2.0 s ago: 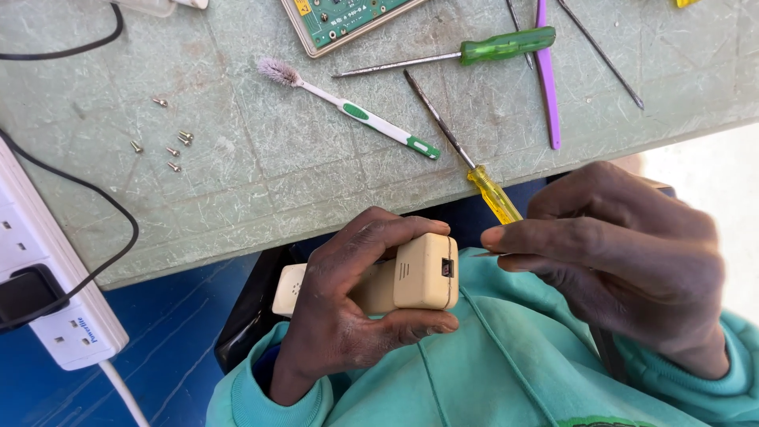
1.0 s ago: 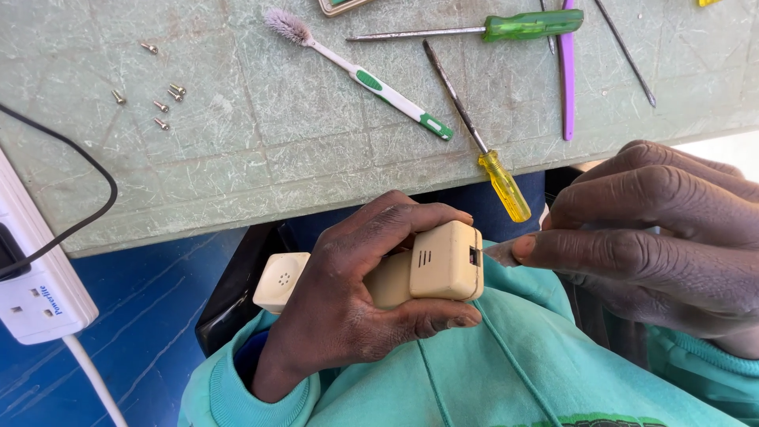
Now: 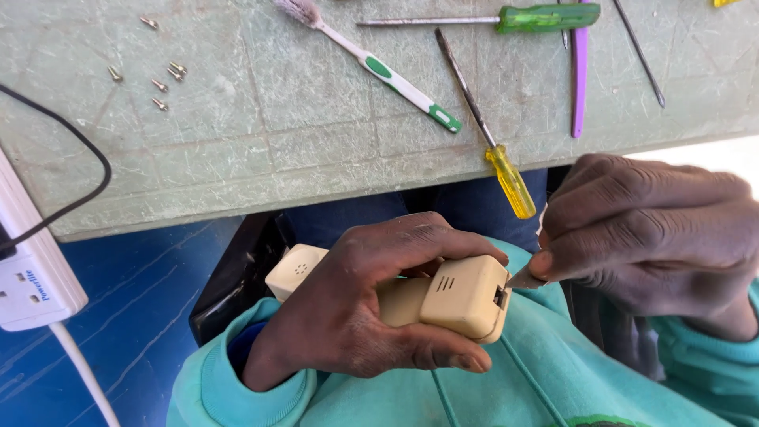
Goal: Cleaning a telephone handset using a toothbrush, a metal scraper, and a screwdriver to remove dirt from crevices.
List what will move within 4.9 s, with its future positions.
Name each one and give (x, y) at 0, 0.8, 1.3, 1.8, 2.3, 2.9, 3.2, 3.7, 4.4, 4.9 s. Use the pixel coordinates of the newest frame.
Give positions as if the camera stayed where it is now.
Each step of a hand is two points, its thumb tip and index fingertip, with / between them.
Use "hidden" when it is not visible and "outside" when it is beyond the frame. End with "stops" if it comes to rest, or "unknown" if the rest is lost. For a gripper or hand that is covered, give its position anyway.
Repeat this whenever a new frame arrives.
cream telephone handset: (401, 299) (381, 294) (372, 309) (371, 304) (370, 299) (369, 313) (370, 313) (351, 244) (363, 241) (391, 307)
flat metal scraper blade: (523, 279) (502, 275) (510, 290) (504, 284) (514, 275) (635, 181) (621, 184) (595, 124) (536, 122) (537, 117)
left hand: (483, 376)/(501, 261) (463, 357)/(476, 253) (449, 380)/(481, 274) (452, 372)/(474, 270) (450, 362)/(474, 263) (426, 405)/(475, 278) (424, 413)/(474, 283) (372, 284)/(328, 170) (155, 200)/(229, 182) unknown
right hand: (572, 271)/(540, 262) (554, 287)/(520, 271) (525, 301)/(518, 281) (510, 302)/(518, 282) (516, 282)/(542, 272) (620, 196)/(657, 183) (612, 202)/(653, 184) (609, 96)/(593, 121) (570, 98)/(578, 88) (518, 247)/(431, 279)

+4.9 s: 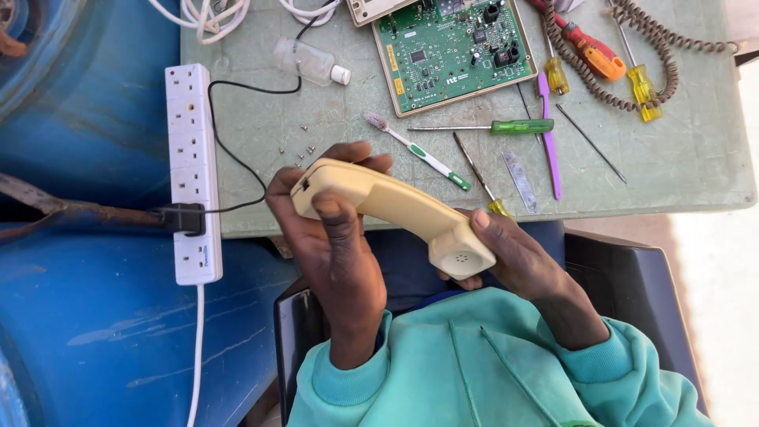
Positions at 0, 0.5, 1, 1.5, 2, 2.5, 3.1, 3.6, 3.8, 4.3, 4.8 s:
cream telephone handset: (401, 208) (436, 243) (355, 269) (395, 231) (422, 269) (424, 289) (392, 297) (424, 172) (429, 144) (446, 138) (524, 133)
left hand: (327, 207)/(314, 178) (421, 281)/(382, 193) (323, 314)/(243, 220) (396, 291)/(368, 208) (379, 279)/(376, 224) (406, 314)/(365, 251) (417, 309)/(389, 307) (436, 199)/(418, 114) (470, 56)/(436, 86) (465, 34)/(441, 68) (585, 139)/(565, 100)
right hand: (476, 213)/(437, 254) (460, 216)/(433, 264) (469, 225)/(421, 253) (481, 209)/(456, 212) (523, 277)/(483, 252) (522, 263)/(471, 265) (399, 317)/(403, 277) (443, 216)/(456, 175) (457, 228)/(449, 206) (467, 203)/(460, 171) (527, 119)/(552, 122)

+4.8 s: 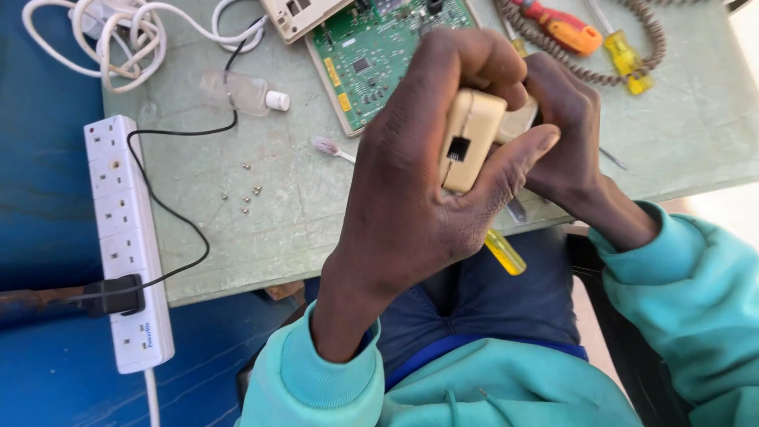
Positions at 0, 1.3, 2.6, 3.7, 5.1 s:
cream telephone handset: (480, 133) (517, 323) (527, 354) (493, 332) (372, 257)
left hand: (552, 132)/(510, 83) outside/(594, 362) outside/(627, 367) outside/(520, 328) (336, 239)/(389, 213)
right hand: (489, 112)/(519, 111) (473, 261)/(464, 224) (472, 277)/(455, 244) (472, 309)/(447, 262) (522, 155)/(556, 88)

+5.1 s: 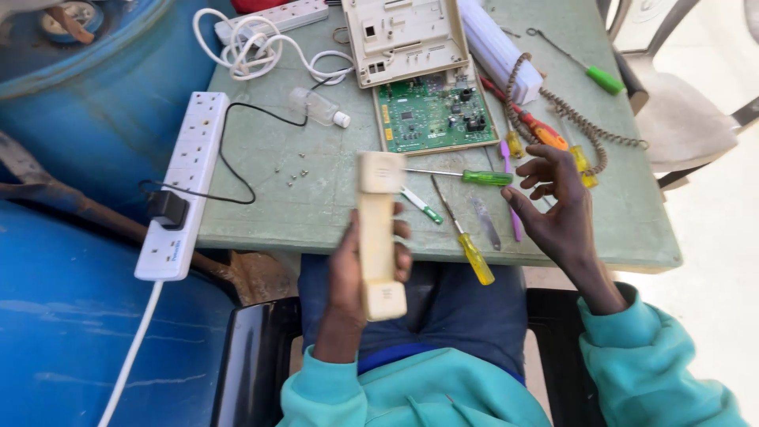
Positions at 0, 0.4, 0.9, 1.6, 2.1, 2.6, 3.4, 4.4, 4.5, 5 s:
cream telephone handset: (378, 237) (330, 224) (354, 230) (355, 234) (363, 245) (399, 259) (404, 242) stops
small clear bottle with white cap: (318, 108) (318, 108) (318, 108) (317, 116) (404, 214) (454, 218) (442, 229) (397, 230) (395, 232) (385, 238)
left hand: (356, 214)/(401, 208) (301, 212)/(341, 198) (326, 216)/(362, 205) (324, 222)/(362, 204) (378, 226)/(375, 211) (421, 245)/(414, 243) (363, 215)/(416, 216) (352, 216)/(416, 216) (351, 214)/(416, 214) (355, 214)/(420, 203)
right hand: (504, 189)/(533, 147) (470, 254)/(478, 231) (478, 227)/(467, 221) (341, 137)/(343, 107) (445, 195)/(442, 188) (477, 190)/(450, 197) (453, 237)/(433, 207) (440, 215)/(390, 214) (438, 217)/(390, 215) (428, 216)/(384, 223)

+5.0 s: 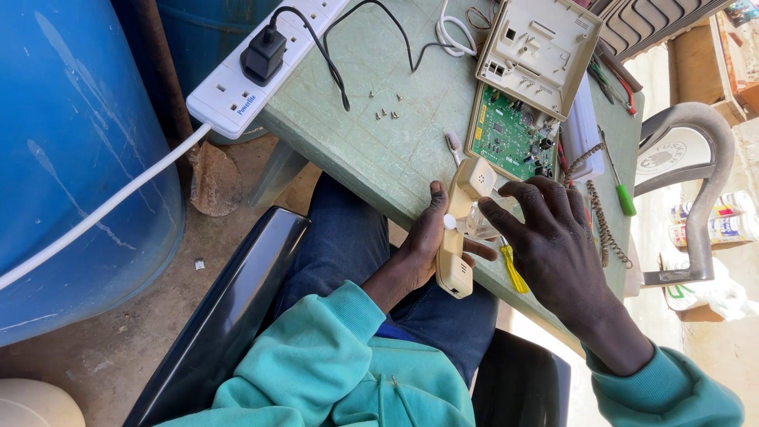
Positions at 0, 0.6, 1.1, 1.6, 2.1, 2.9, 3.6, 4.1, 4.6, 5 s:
cream telephone handset: (457, 230) (457, 225) (456, 224) (456, 224) (458, 222) (429, 213) (428, 212) (438, 225) (405, 195) (414, 192)
small clear bottle with white cap: (486, 222) (490, 212) (482, 212) (491, 210) (491, 210) (537, 53) (543, 61) (543, 61) (463, 92) (476, 110)
left hand: (425, 181)/(484, 206) (431, 179)/(483, 206) (430, 180)/(486, 198) (430, 179)/(488, 201) (433, 179)/(488, 196) (413, 175)/(455, 188) (413, 171)/(457, 187) (426, 183)/(465, 201) (384, 151)/(432, 162) (395, 150)/(441, 164)
right hand: (519, 224)/(482, 207) (512, 225)/(492, 198) (515, 227)/(492, 198) (531, 222)/(505, 195) (509, 229)/(508, 195) (460, 93)/(479, 79) (478, 191)/(484, 180) (474, 164)/(479, 118) (414, 146)/(418, 111) (447, 119)/(442, 88)

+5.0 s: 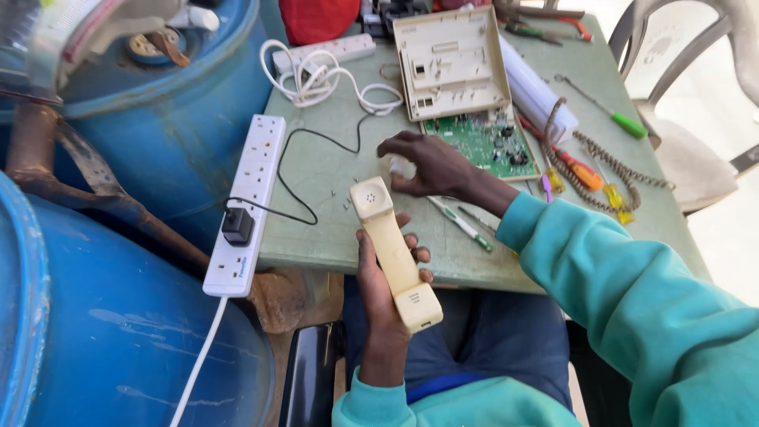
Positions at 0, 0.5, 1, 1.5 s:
cream telephone handset: (394, 254) (408, 261) (408, 263) (418, 259)
small clear bottle with white cap: (400, 168) (399, 118) stops
white and green toothbrush: (454, 218) (454, 218) (454, 218) (468, 207)
left hand: (359, 232)/(404, 218) (377, 237)/(420, 227) (381, 236)/(424, 229) (402, 236)/(429, 240)
right hand: (394, 176)/(377, 155) (405, 106)/(392, 92) (449, 167)/(442, 153) (477, 233)/(478, 224)

